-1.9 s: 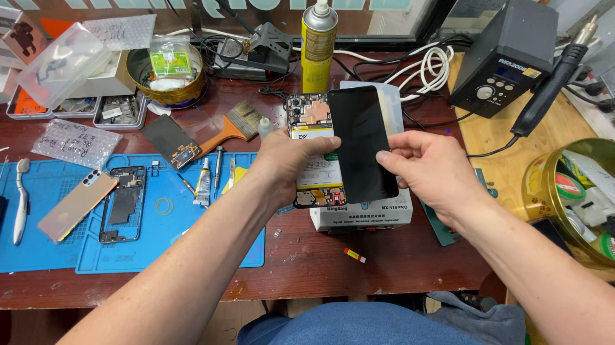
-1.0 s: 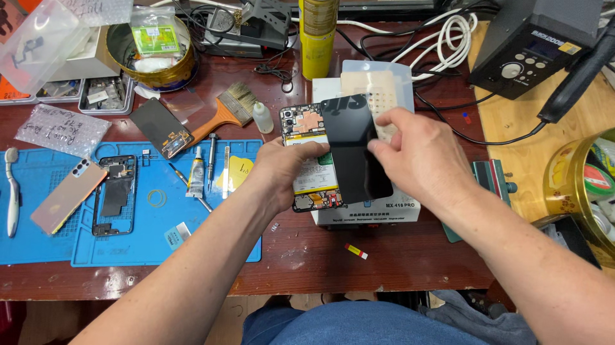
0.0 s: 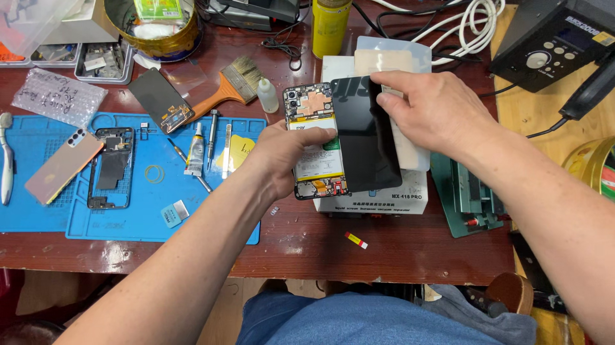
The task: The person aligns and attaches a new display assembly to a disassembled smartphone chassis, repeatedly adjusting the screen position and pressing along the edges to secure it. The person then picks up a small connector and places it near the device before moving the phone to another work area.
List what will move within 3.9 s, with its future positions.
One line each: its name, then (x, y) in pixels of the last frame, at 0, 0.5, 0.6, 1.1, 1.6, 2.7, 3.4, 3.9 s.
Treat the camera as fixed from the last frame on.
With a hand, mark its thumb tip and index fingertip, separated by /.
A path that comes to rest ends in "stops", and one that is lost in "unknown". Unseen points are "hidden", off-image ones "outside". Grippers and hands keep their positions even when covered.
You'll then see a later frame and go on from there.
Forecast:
open smartphone chassis with white battery: (314, 142) (315, 144) (315, 144) (316, 145) (316, 144) (216, 108) outside outside
black phone display panel: (365, 134) (366, 137) (366, 137) (367, 138) (366, 137) (293, 92) outside outside
left hand: (331, 135)/(328, 123) (325, 133)/(327, 127) (327, 135)/(327, 126) (340, 135)/(328, 122) (338, 133)/(328, 123) (237, 99)/(241, 76) outside outside
right hand: (382, 102)/(376, 79) (396, 145)/(399, 127) (392, 148)/(400, 129) (386, 164)/(397, 130) (389, 144)/(394, 130) (287, 105)/(277, 90) outside outside

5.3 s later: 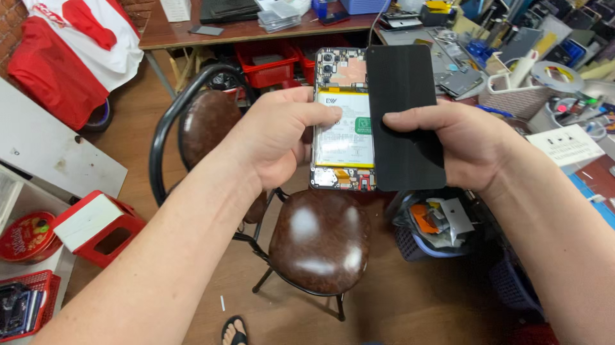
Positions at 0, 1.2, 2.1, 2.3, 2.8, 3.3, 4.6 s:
open smartphone chassis with white battery: (343, 120) (198, 6) outside outside outside outside outside
black phone display panel: (406, 118) (228, 2) outside outside outside outside outside
black multi-head charging cable: hidden hidden hidden hidden (338, 22) (331, 33) (381, 16)
left hand: (335, 110)/(344, 103) (190, 0)/(201, 3) outside outside (330, 36)/(332, 43) (332, 44)/(331, 50) (371, 18)/(376, 16)
right hand: (393, 117)/(367, 115) (217, 1)/(218, 13) outside outside outside outside outside

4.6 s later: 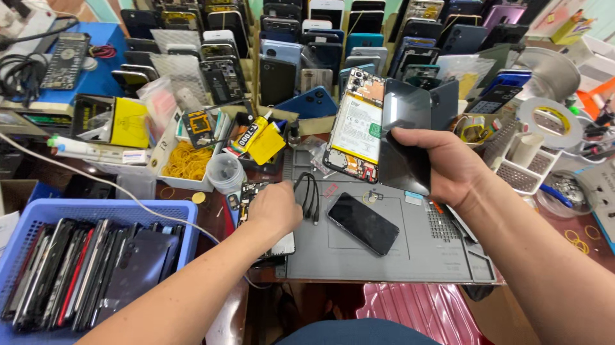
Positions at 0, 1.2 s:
open smartphone chassis with white battery: (357, 125) (289, 86)
black phone display panel: (406, 136) (342, 107)
black multi-head charging cable: (306, 195) (217, 209)
left hand: (294, 209)/(284, 196) (237, 171)/(239, 188)
right hand: (398, 133)/(381, 134) (333, 90)/(318, 88)

